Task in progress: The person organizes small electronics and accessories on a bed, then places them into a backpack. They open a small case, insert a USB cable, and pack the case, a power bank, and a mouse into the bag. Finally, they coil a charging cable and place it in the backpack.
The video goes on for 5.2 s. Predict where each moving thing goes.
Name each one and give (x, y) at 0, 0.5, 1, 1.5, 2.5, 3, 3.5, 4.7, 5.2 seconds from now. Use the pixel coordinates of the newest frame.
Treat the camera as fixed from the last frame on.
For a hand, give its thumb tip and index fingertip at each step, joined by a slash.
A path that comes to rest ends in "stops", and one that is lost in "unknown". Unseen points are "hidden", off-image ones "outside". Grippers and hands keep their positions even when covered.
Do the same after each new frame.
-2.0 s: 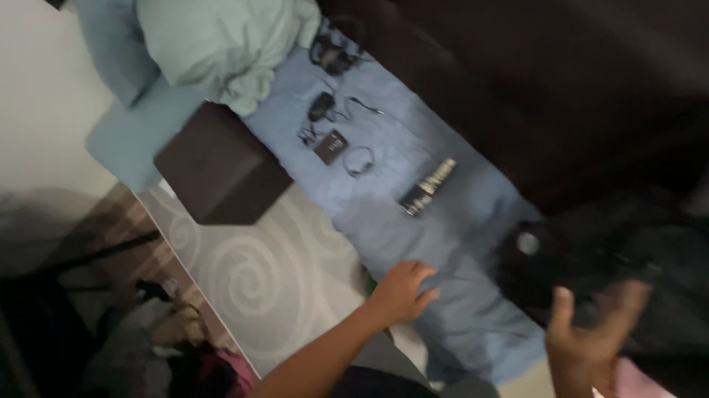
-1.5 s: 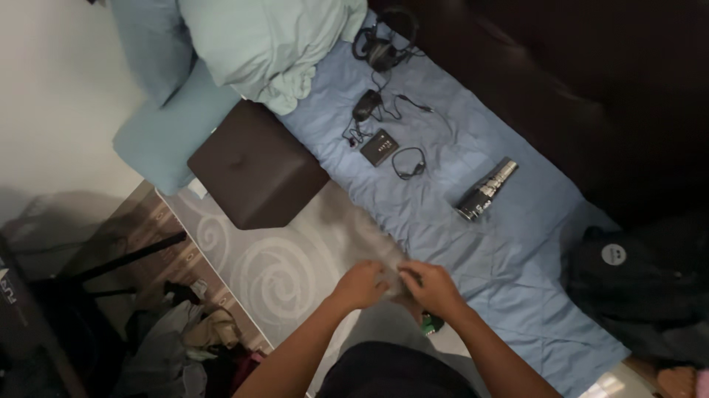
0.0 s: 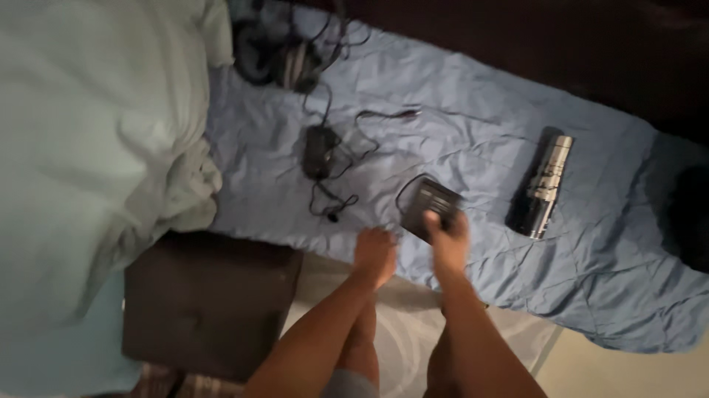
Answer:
dark gray backpack with blue trim: (691, 219) (691, 219) (691, 219) outside (668, 98) (651, 123) (662, 139) (646, 155) (640, 154)
black portable drive with white lettering: (431, 209) outside outside outside outside outside hidden hidden hidden
short black USB cable: (410, 188) (409, 195) (523, 377) hidden hidden outside outside outside outside
left hand: (392, 251)/(390, 249) (420, 214)/(419, 205) (548, 377)/(517, 376) outside outside outside outside outside outside
right hand: (429, 214)/(441, 206) (671, 353)/(654, 327) outside outside outside outside outside (675, 246)/(654, 221) outside/(699, 234)

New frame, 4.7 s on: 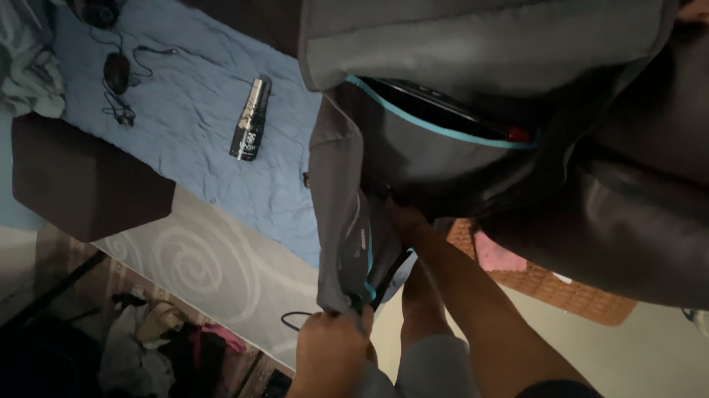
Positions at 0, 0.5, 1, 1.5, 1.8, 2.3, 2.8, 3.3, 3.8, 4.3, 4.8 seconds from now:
dark gray backpack with blue trim: (438, 155) (423, 152) (425, 149) (421, 152) (413, 150) (433, 166) (450, 203) (436, 201) (419, 197) (416, 206) (416, 220)
short black USB cable: (294, 321) (279, 322) (283, 314) (285, 310) (286, 311) (319, 294) (345, 281) (366, 271) (362, 274) (383, 233) hidden
small glossy red case: hidden hidden hidden hidden hidden hidden (525, 309) (420, 316) (437, 330) (417, 308) (399, 261)
left hand: (359, 340)/(363, 310) (344, 318)/(343, 312) (344, 322)/(349, 300) (350, 315)/(350, 302) (350, 317)/(350, 305) (377, 314)/(384, 306) (416, 288)/(423, 278) (370, 244)/(364, 243) (369, 246)/(364, 248) (377, 221)/(379, 227) (352, 276)/(374, 265)
right hand: (394, 221)/(386, 200) (402, 225)/(384, 206) (421, 236)/(416, 198) (423, 255)/(421, 240) (411, 250)/(405, 236) (413, 253)/(397, 222) (546, 308)/(527, 286) (447, 331)/(431, 297) (456, 351)/(442, 310) (433, 309)/(428, 288) (403, 276)/(409, 255)

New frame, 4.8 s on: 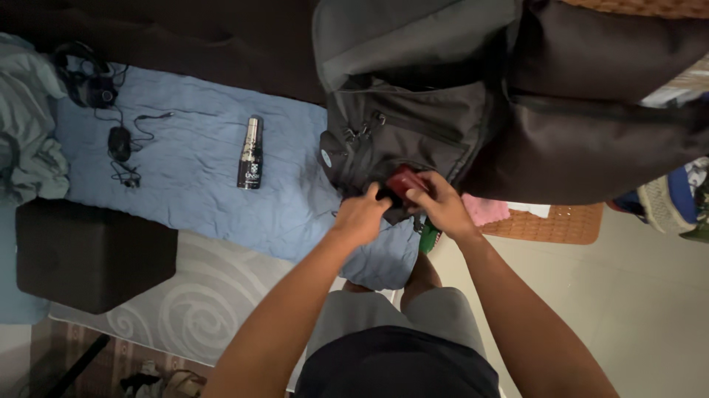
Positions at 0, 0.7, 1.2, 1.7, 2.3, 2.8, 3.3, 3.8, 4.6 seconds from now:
dark gray backpack with blue trim: (410, 111) (412, 111) (416, 105) (418, 104) (420, 103) (418, 100) (418, 98) (423, 104) (429, 96)
short black USB cable: hidden hidden hidden hidden hidden hidden (381, 259) (377, 267) (434, 274)
small glossy red case: (407, 184) (384, 191) hidden hidden hidden hidden hidden hidden hidden
left hand: (372, 218)/(387, 206) (373, 214)/(378, 210) (367, 215)/(376, 207) (374, 217)/(372, 210) (365, 216)/(368, 210) (363, 206)/(368, 199) (385, 237)/(378, 212) (376, 247)/(371, 222) (457, 237)/(429, 229)
right hand: (413, 190)/(413, 180) (387, 202)/(386, 191) (389, 218)/(389, 208) (381, 230)/(374, 183) (382, 225)/(385, 213) (378, 215)/(373, 196) (416, 179)/(418, 160) (401, 222)/(385, 208) (459, 192)/(473, 181)

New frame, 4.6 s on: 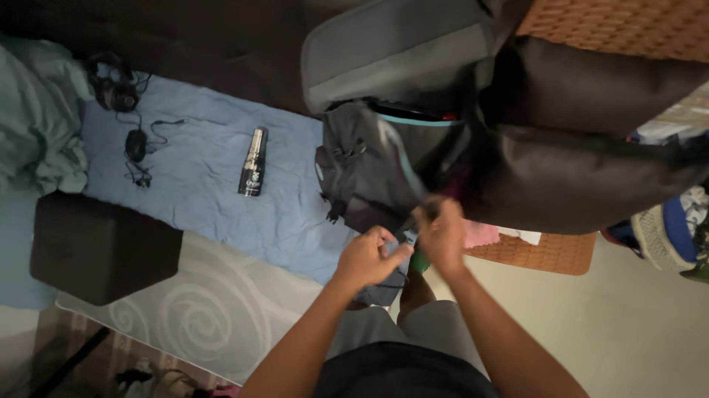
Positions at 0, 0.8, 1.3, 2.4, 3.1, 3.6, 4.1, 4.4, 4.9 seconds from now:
dark gray backpack with blue trim: (393, 127) (374, 153) (369, 156) (376, 132) (378, 125) (380, 121) (385, 124) (384, 123) (391, 118)
short black USB cable: (388, 283) (385, 302) (435, 289) (402, 206) (355, 178) hidden hidden hidden hidden
left hand: (409, 251)/(389, 243) (348, 252)/(362, 275) (307, 251)/(278, 227) (341, 230)/(304, 221) (338, 236)/(334, 220) (335, 228)/(317, 229) (334, 230)/(318, 234) (342, 222)/(327, 232) (354, 200)/(344, 164)
right hand: (416, 212)/(429, 203) (393, 314)/(389, 313) (473, 292)/(446, 296) (399, 174)/(394, 160) (360, 149)/(358, 144) (323, 170)/(319, 163) (346, 205)/(335, 193) (354, 188)/(353, 187) (351, 137)/(342, 117)

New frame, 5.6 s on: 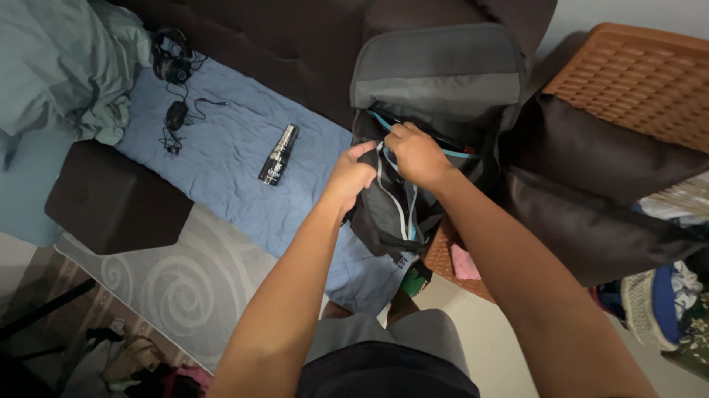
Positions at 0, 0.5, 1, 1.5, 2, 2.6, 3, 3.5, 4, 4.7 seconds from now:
dark gray backpack with blue trim: (427, 144) (434, 144) (438, 137) (434, 212) stops
black wired mouse: (175, 115) (175, 115) (175, 115) (175, 115) (175, 115) (175, 115) (175, 115) (185, 116) (142, 94) (142, 121)
left hand: (371, 175)/(378, 145) (370, 162)/(382, 143) (372, 154)/(374, 135) (341, 226)/(345, 205) (214, 332)/(217, 320) (121, 257)/(132, 249) (158, 170)/(164, 170) (201, 142)/(191, 135) (163, 132)/(165, 134) (159, 129)/(169, 142)
right hand: (402, 157)/(394, 150) (406, 171)/(389, 165) (444, 239)/(428, 230) (452, 238)/(470, 217) (206, 265)/(194, 251) (157, 219)/(153, 204) (142, 160)/(142, 149) (184, 173)/(189, 167) (183, 164)/(191, 167) (63, 123)/(68, 123)

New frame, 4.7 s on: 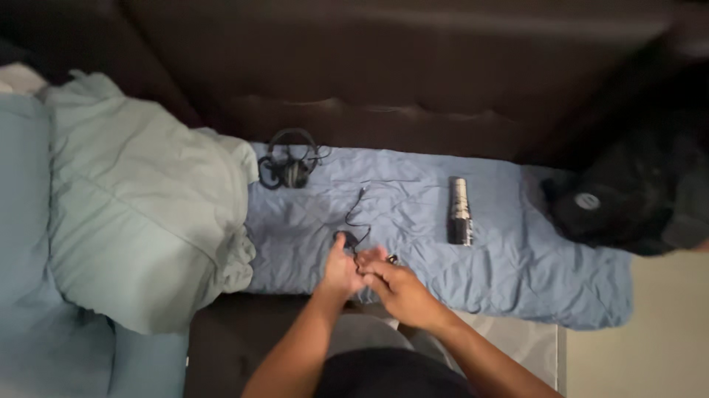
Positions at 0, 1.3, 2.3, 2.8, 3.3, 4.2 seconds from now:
black wired mouse: (348, 241) (556, 267) (436, 236) (440, 245) (419, 279) (404, 312)
left hand: (347, 243)/(369, 252) (402, 296)/(374, 287) (314, 236)/(323, 235) (356, 219)/(372, 218) (397, 291)/(399, 276) (352, 321)/(350, 330)
right hand: (366, 283)/(365, 280) (541, 284)/(540, 250) (415, 241)/(434, 223) (367, 287)/(367, 283) (451, 238)/(413, 264) (478, 258)/(454, 257)

